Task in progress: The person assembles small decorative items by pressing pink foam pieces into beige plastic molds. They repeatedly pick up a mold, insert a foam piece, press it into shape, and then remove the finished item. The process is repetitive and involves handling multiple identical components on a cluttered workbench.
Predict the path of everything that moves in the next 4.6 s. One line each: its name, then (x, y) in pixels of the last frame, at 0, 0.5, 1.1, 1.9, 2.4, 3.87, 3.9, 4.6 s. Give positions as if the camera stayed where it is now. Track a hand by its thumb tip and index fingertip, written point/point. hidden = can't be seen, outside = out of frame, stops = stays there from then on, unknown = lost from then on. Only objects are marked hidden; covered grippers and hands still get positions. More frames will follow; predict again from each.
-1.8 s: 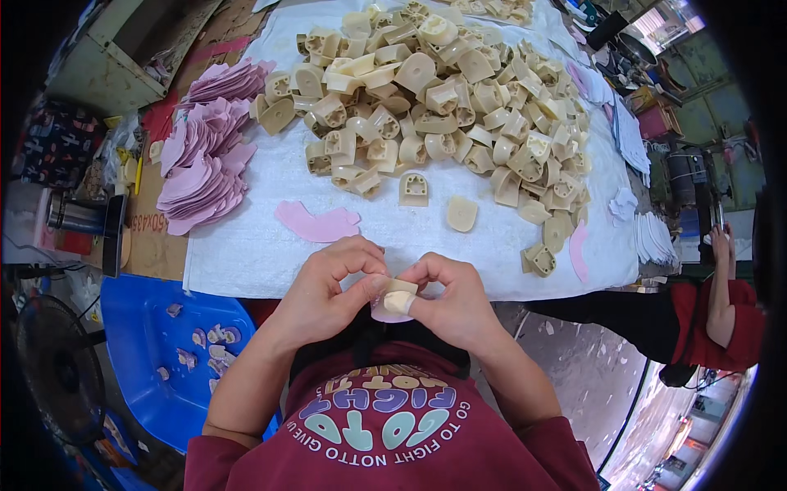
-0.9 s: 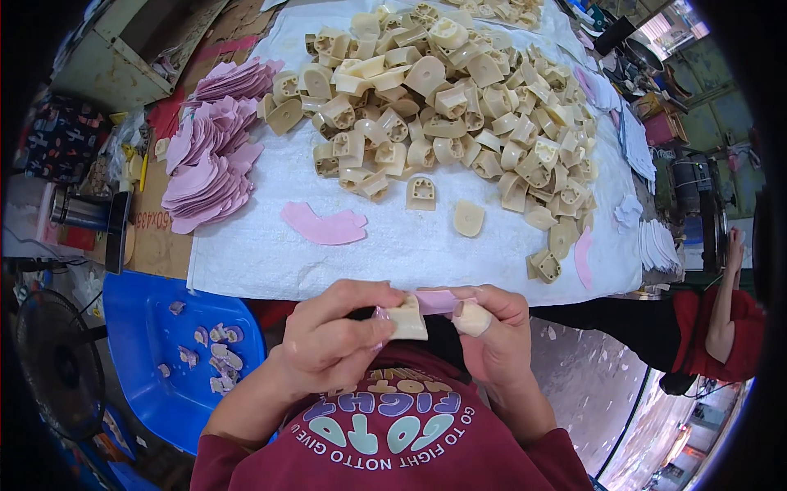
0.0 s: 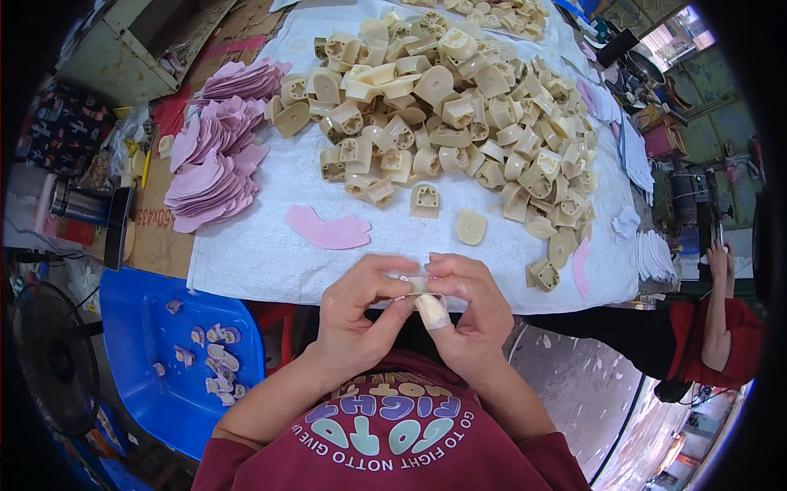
beige plastic heel block: (414, 286) (415, 293) (415, 274) (396, 284) (412, 294) (410, 290) (409, 289) (413, 273)
curved pink strip: (409, 296) (413, 314) (402, 268) (397, 277) (393, 283) (407, 303) (407, 302) (411, 255)
left hand: (407, 299)/(408, 288) (415, 291)/(408, 278) (407, 278)/(393, 229) (386, 253)/(383, 213) (399, 284)/(388, 215) (397, 310)/(404, 264) (399, 309)/(402, 265) (418, 294)/(402, 259)
right hand: (423, 298)/(434, 281) (430, 290)/(433, 278) (433, 276)/(433, 264) (397, 289)/(390, 247) (410, 311)/(399, 258) (427, 281)/(411, 263) (427, 279)/(412, 262) (439, 262)/(418, 247)

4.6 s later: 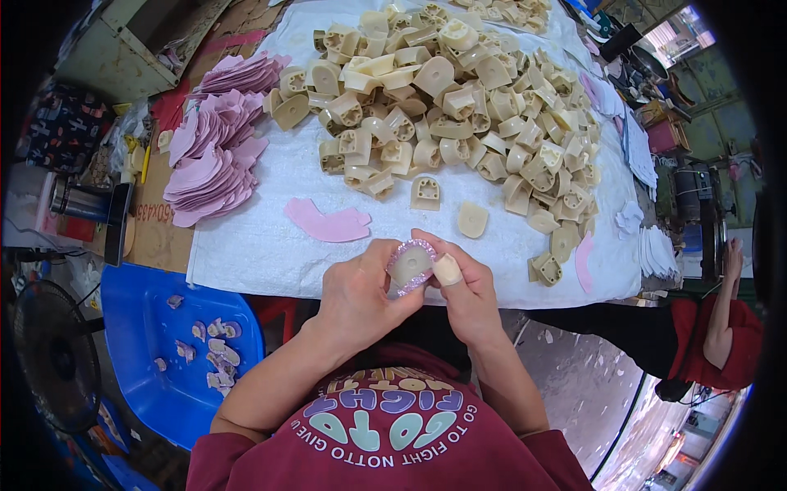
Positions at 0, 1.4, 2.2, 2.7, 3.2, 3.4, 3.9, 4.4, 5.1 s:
beige plastic heel block: (412, 266) (360, 279) hidden hidden hidden hidden hidden hidden hidden
curved pink strip: (409, 248) (369, 267) hidden hidden hidden hidden hidden hidden hidden
beige plastic heel block: (472, 220) (472, 220) (472, 220) (472, 220) (472, 220) (472, 220) (435, 250) (425, 268) (399, 286)
curved pink strip: (327, 223) (327, 223) (315, 225) (387, 192) (366, 229) (359, 244) (363, 235) (374, 252) (370, 256)
left hand: (417, 288)/(401, 252) (336, 239)/(374, 254) (195, 307)/(187, 299) (330, 268)/(329, 250) (367, 252)/(369, 240) (353, 229)/(373, 224) (346, 220)/(373, 203) (356, 240)/(380, 228) (360, 259)/(394, 234)
right hand: (438, 255)/(417, 240) (370, 292)/(354, 250) (343, 239)/(342, 232) (406, 207)/(402, 203) (382, 270)/(374, 248) (441, 248)/(449, 216) (430, 261)/(438, 226) (423, 279)/(436, 243) (409, 296)/(421, 275)

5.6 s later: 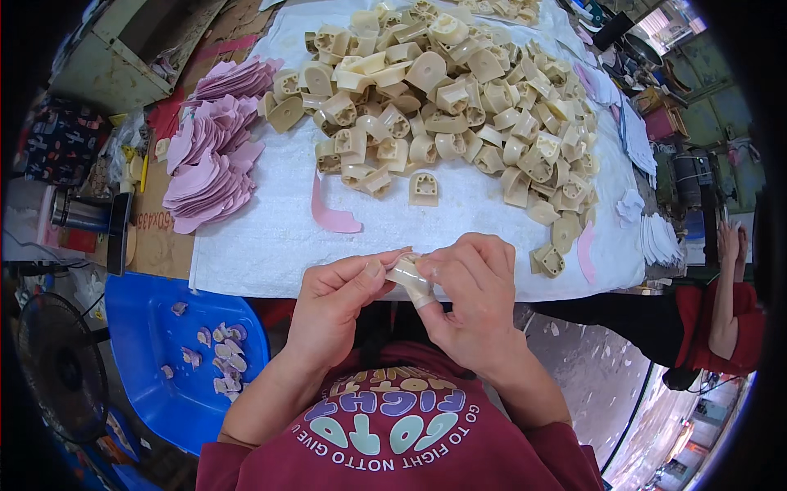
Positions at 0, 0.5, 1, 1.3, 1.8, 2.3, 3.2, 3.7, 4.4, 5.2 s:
beige plastic heel block: (407, 273) (402, 286) (407, 273) (400, 282) (384, 286) (408, 304) (413, 285) (405, 296) (389, 264) (381, 265)
curved pink strip: (378, 279) (383, 298) (389, 291) (386, 302) (418, 268) (428, 296) (409, 304) (402, 315) (378, 249) (384, 252)
left hand: (381, 267)/(400, 257) (396, 282)/(403, 234) (381, 268)/(392, 260) (383, 267)/(388, 271) (369, 306)/(365, 289) (384, 322)/(390, 313) (410, 281)/(403, 268) (400, 292)/(394, 282) (367, 266)/(395, 221) (372, 231)/(371, 199)
right hand: (426, 289)/(426, 265) (423, 294)/(417, 277) (404, 283)/(410, 265) (399, 292)/(403, 277) (423, 318)/(448, 230) (442, 305)/(426, 286) (427, 279)/(417, 267) (418, 294)/(418, 281) (410, 273)/(409, 228) (382, 273)/(372, 228)

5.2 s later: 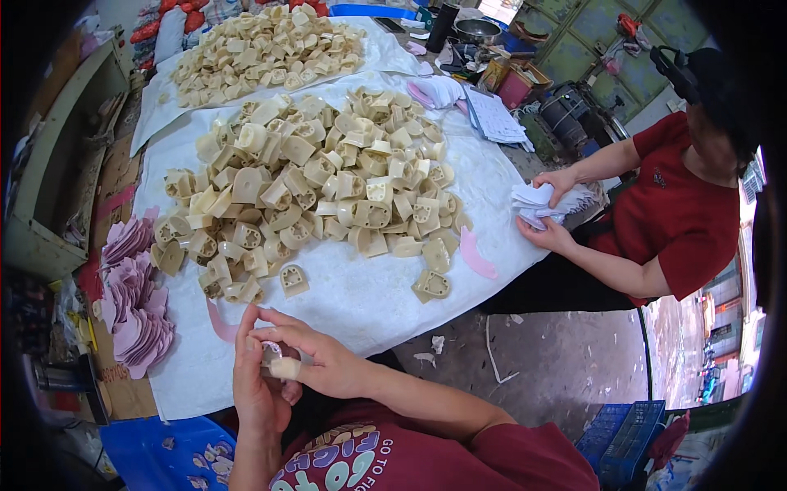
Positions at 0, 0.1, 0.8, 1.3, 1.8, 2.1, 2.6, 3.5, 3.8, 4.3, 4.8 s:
beige plastic heel block: (272, 358) (272, 361) (277, 376) (304, 364) (302, 365) (297, 351) (293, 340) (281, 329) (275, 329) (277, 349) (279, 359)
curved pink strip: (271, 347) (265, 350) (269, 378) (316, 357) (294, 364) (280, 368) (284, 355) (276, 316) (269, 318) (269, 343) (268, 346)
left hand: (249, 337)/(249, 308) (251, 346)/(244, 308) (283, 386)/(224, 313) (296, 379)/(299, 331) (296, 376)/(298, 337) (301, 365)/(290, 332) (314, 343)/(287, 331) (304, 333)/(276, 325) (277, 338)/(250, 295) (235, 332)/(266, 310) (252, 338)/(286, 323)
right hand: (275, 364)/(254, 333) (277, 372)/(252, 337) (277, 368)/(249, 355) (317, 335)/(298, 336) (313, 354)/(301, 347) (311, 342)/(296, 328) (310, 323)/(292, 315) (301, 328)/(278, 303) (300, 325)/(289, 311) (289, 347)/(296, 355) (287, 353)/(291, 365)

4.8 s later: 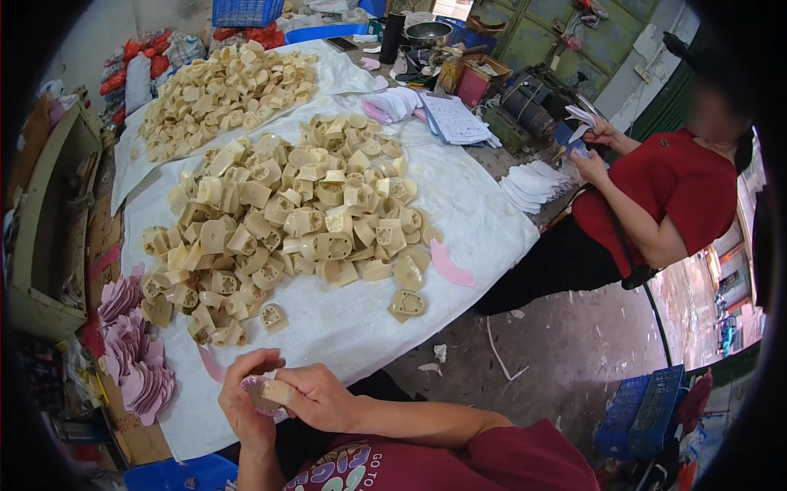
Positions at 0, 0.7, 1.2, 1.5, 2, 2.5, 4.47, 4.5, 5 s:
beige plastic heel block: (263, 395) (256, 394) (249, 403) (199, 407) hidden hidden hidden hidden hidden
curved pink strip: (252, 384) (258, 410) (255, 420) (204, 422) hidden hidden hidden hidden hidden
beige plastic heel block: (273, 318) (273, 318) (273, 318) (273, 318) (273, 318) (273, 318) (258, 412) (257, 414) (253, 395)
curved pink strip: (211, 366) (211, 366) (211, 366) (211, 366) (211, 366) (211, 366) (237, 355) (234, 358) (227, 379)
left hand: (233, 380)/(265, 362) (223, 375)/(248, 370) (220, 384)/(243, 377) (172, 384)/(187, 390) outside outside (216, 368)/(231, 343) (215, 368)/(230, 343) (221, 375)/(235, 356)
right hand: (271, 389)/(278, 399) (262, 382)/(262, 405) (245, 385)/(254, 405) (261, 388)/(254, 394) (285, 368)/(278, 361) (246, 376)/(240, 365) (272, 420)/(250, 382) (272, 426)/(247, 389) (277, 394)/(259, 372)

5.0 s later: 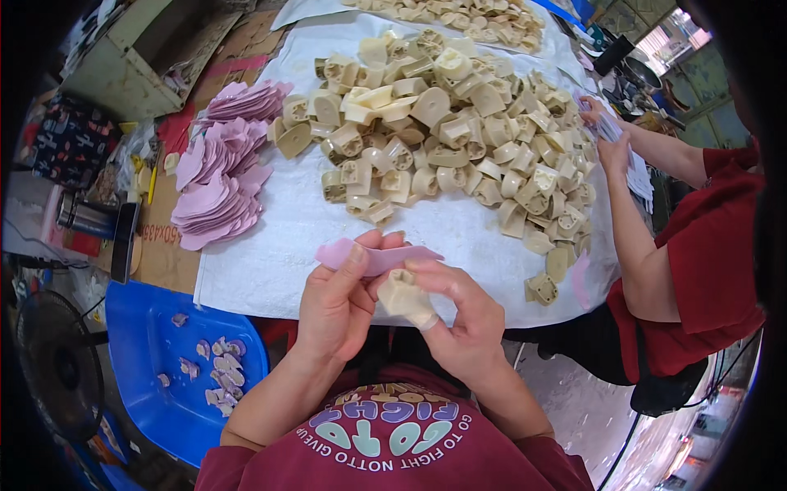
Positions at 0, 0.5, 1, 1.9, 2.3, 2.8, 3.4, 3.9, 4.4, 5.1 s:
beige plastic heel block: (401, 293) (394, 301) (400, 291) (410, 296) (404, 315) (411, 296) (403, 307) (408, 317) (401, 288) (420, 378)
curved pink strip: (379, 259) (356, 267) (364, 266) (390, 308) (385, 328) (398, 321) (432, 317) (433, 303) (441, 366) (447, 436)
left hand: (354, 247)/(378, 235) (356, 268)/(388, 244) (365, 268)/(394, 247) (394, 289)/(399, 246) (394, 310)/(417, 259) (390, 286)/(399, 282) (384, 314)/(390, 302) (387, 329)/(397, 317) (387, 303)/(393, 293) (414, 371)/(408, 363)
right hand: (412, 304)/(419, 272) (408, 311)/(413, 289) (414, 301)/(420, 280) (425, 306)/(425, 291) (414, 319)/(413, 300) (407, 302)/(408, 292) (406, 330)/(411, 292) (454, 310)/(436, 297) (412, 307)/(418, 280) (429, 372)/(430, 354)

